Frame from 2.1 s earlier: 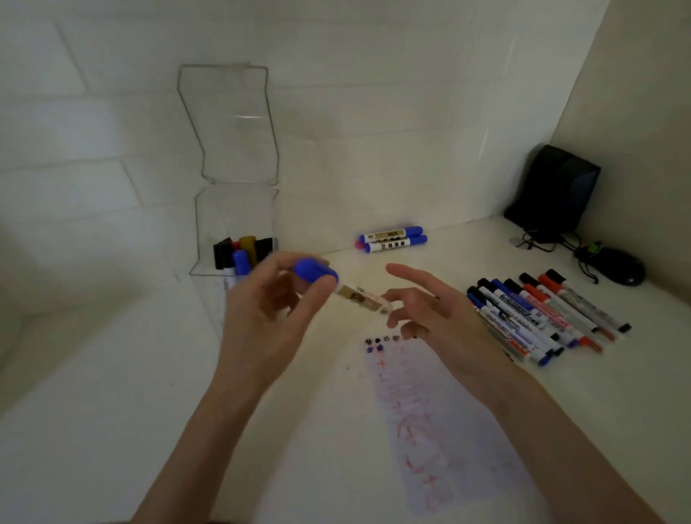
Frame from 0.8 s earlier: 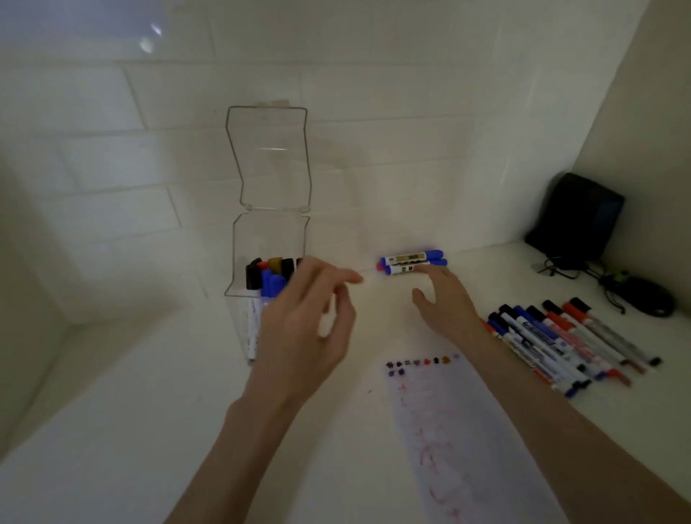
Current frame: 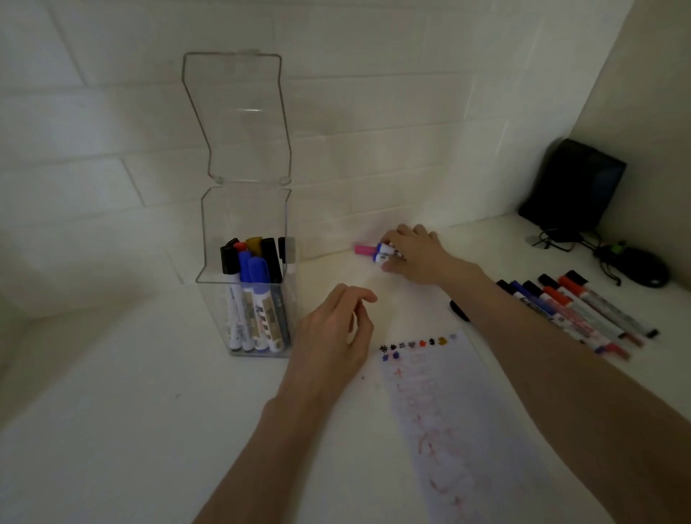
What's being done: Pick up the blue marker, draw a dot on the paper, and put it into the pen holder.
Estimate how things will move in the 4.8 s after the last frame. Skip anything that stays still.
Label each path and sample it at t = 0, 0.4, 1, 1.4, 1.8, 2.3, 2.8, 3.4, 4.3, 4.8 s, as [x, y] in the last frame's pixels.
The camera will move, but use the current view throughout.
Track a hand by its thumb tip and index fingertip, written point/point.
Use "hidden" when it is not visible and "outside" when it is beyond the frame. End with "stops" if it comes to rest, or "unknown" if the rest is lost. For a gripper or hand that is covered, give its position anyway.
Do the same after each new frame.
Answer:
blue-capped white marker: [389, 259] [386, 312] [412, 315] [425, 284] [440, 315] [573, 267] [461, 317] [448, 325] [449, 325] [471, 312]
blue-capped white marker: [390, 248] [397, 303] [412, 304] stops
pink marker: [369, 251] [385, 292] [380, 289] stops
left hand: [362, 308]/[373, 299] [358, 312]/[366, 305] [367, 319]/[377, 315] [400, 327]/[401, 304] [418, 349]/[401, 338] [395, 333]/[387, 366] [404, 360]/[385, 337] [412, 376]/[387, 342] [413, 377]/[388, 342] [385, 338]/[394, 320]
right hand: [381, 264]/[386, 244] [375, 312]/[377, 287] [410, 314]/[412, 298] [427, 277]/[419, 277] [413, 301]/[422, 326] [525, 257]/[530, 268] [418, 309]/[429, 321] [417, 328]/[431, 339] [418, 330]/[434, 341] [433, 296]/[443, 303]

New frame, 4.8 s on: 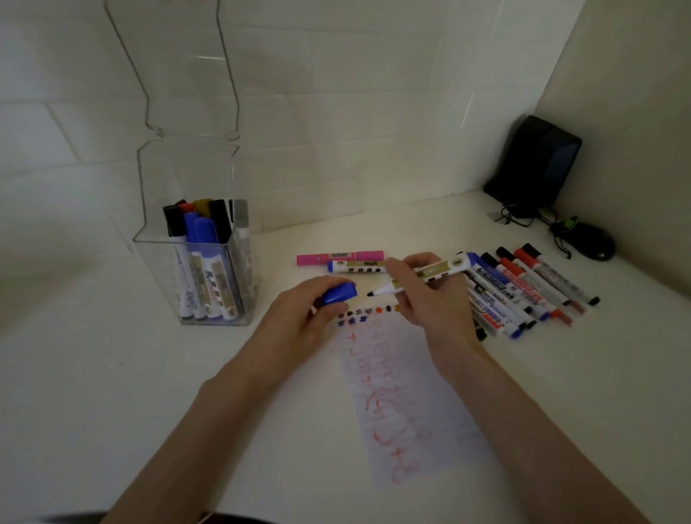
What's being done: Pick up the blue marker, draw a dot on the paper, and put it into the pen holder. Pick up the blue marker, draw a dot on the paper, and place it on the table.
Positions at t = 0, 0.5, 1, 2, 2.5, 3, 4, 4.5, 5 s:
blue-capped white marker: [423, 276] [379, 285] [379, 297] [210, 243] [222, 268] stops
blue-capped white marker: [365, 266] [365, 266] [365, 266] [365, 266] [360, 265] [385, 267] [428, 276] [476, 264] [413, 290]
sheet of paper with red writing: [405, 393] [405, 393] [405, 393] [405, 393] [405, 393] [405, 393] [394, 432] [385, 424] [395, 425]
left hand: [341, 304]/[351, 287] [339, 294]/[348, 290] [342, 293]/[348, 291] [205, 192]/[196, 177] [173, 210]/[182, 194] [349, 272]/[357, 259] [383, 294]/[384, 311] [343, 300]/[352, 312] [327, 353]/[311, 335]
right hand: [388, 262]/[398, 269] [401, 250]/[374, 275] [401, 290]/[408, 301] [380, 269]/[364, 289] [374, 286]/[375, 253] [380, 275]/[389, 268] [399, 270]/[401, 294] [450, 251]/[443, 271] [389, 280]/[376, 296]

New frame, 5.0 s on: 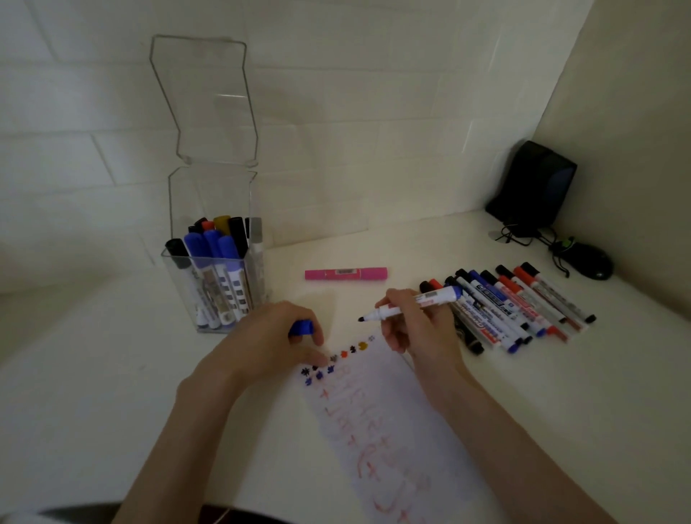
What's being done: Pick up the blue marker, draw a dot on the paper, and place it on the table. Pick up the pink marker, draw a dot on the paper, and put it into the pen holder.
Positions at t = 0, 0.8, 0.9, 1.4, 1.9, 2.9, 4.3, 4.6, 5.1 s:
blue-capped white marker: [411, 305] [418, 305] [417, 305] [417, 305] [412, 309] [391, 297] [440, 302] [444, 300] [447, 298]
sheet of paper with red writing: [394, 432] [398, 413] [399, 412] [399, 412] [399, 412] [399, 412] [401, 407] stops
left hand: [332, 362]/[317, 344] [380, 361]/[363, 323] [380, 361]/[363, 322] [380, 361]/[363, 321] [381, 361]/[364, 322] [350, 304]/[366, 288] [382, 347]/[372, 317] [369, 330]/[369, 324] [329, 277]/[329, 266]
right hand: [391, 294]/[378, 309] [388, 311]/[406, 324] [389, 309]/[408, 325] [390, 310]/[409, 323] [385, 314]/[408, 327] [400, 271]/[377, 292] [439, 303]/[447, 300] [435, 307]/[440, 298] [439, 300]/[445, 284]

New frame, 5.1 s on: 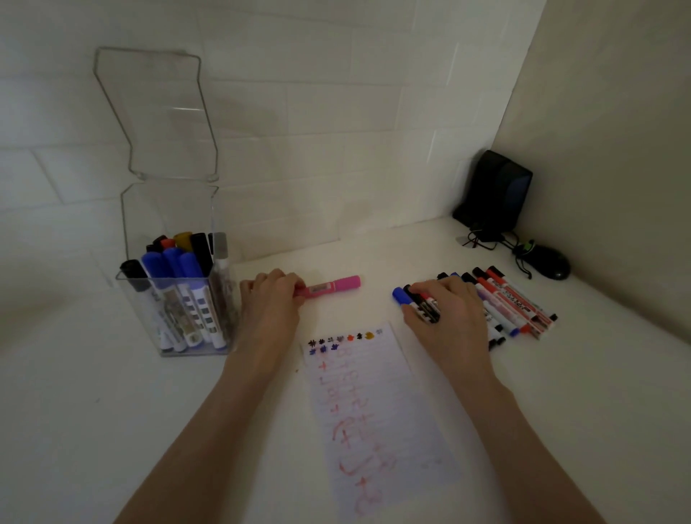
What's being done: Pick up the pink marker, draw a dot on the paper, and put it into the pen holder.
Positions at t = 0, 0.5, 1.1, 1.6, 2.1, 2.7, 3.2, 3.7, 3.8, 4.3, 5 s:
blue-capped white marker: [417, 308] [415, 316] [413, 333] stops
pink marker: [323, 287] [363, 292] [431, 276] [389, 310] [390, 314] [384, 314] stops
left hand: [301, 290]/[301, 279] [347, 310]/[348, 300] [303, 317]/[300, 350] [338, 372]/[320, 338] [340, 371]/[322, 342] [342, 373]/[328, 339] stops
right hand: [411, 308]/[416, 292] [359, 298]/[367, 297] [423, 263]/[407, 285] [360, 312]/[371, 320] [361, 317]/[378, 329] [358, 321]/[378, 332] [358, 321]/[377, 331] [355, 314]/[367, 331] [355, 320]/[372, 337] [355, 317]/[383, 336] [352, 308]/[375, 337]

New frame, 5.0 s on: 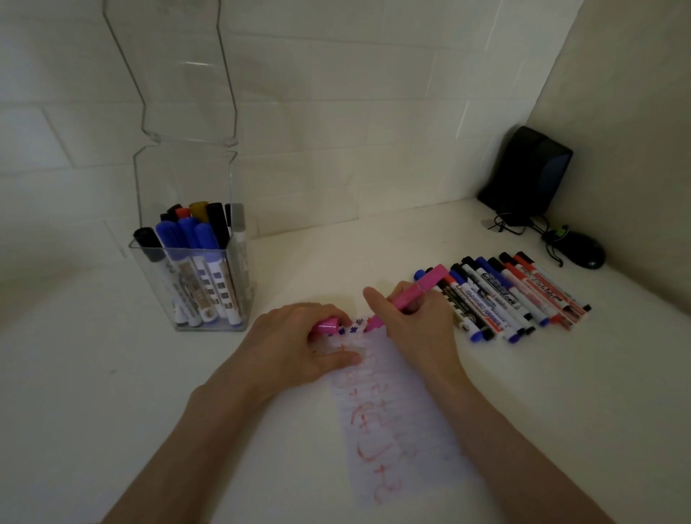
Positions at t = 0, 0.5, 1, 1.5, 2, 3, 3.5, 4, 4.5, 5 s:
pink marker: [407, 297] [420, 287] [367, 298] [365, 311] [369, 314] [365, 325] [361, 306] [355, 327] [366, 311] [356, 324]
left hand: [364, 356]/[348, 319] [338, 318]/[338, 310] [339, 311]/[348, 301] [336, 311]/[340, 308] [350, 316]/[351, 311] [335, 264]/[376, 285] [303, 244]/[346, 248] [322, 254]/[358, 268] [295, 244]/[336, 256] [317, 256]/[351, 271]
right hand: [374, 289]/[397, 320] [388, 267]/[394, 289] [404, 269]/[363, 295] [381, 291]/[401, 321] [385, 299]/[406, 322] [371, 310]/[396, 329] [377, 286]/[394, 316] [369, 307]/[392, 331] [383, 290]/[405, 317] [367, 302]/[389, 326]

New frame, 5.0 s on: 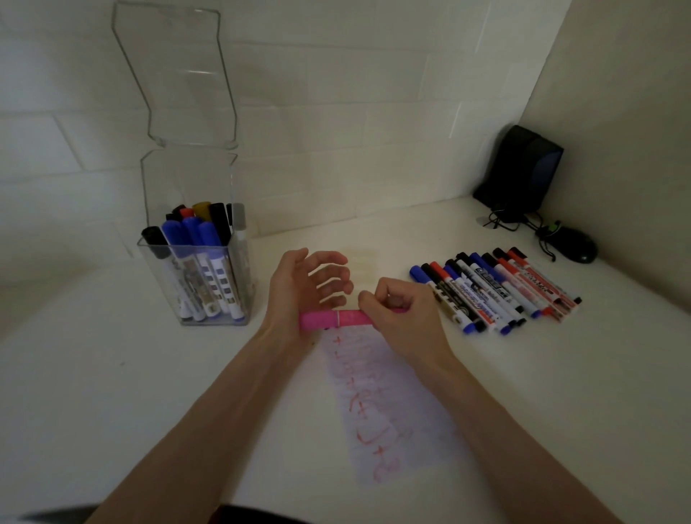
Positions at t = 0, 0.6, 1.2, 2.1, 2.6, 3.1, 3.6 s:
pink marker: [353, 318] [359, 284] [321, 238] [221, 265] [227, 273] stops
left hand: [314, 252]/[347, 266] [356, 274]/[352, 262] [325, 231]/[317, 198] [213, 226]/[197, 221] [174, 219]/[182, 202] [132, 143]/[137, 137] outside/[160, 65]
right hand: [362, 295]/[384, 318] [383, 268]/[384, 294] [356, 290]/[355, 276] [367, 284]/[362, 282] [379, 286]/[371, 278] [386, 313]/[370, 313] [378, 308]/[365, 308]

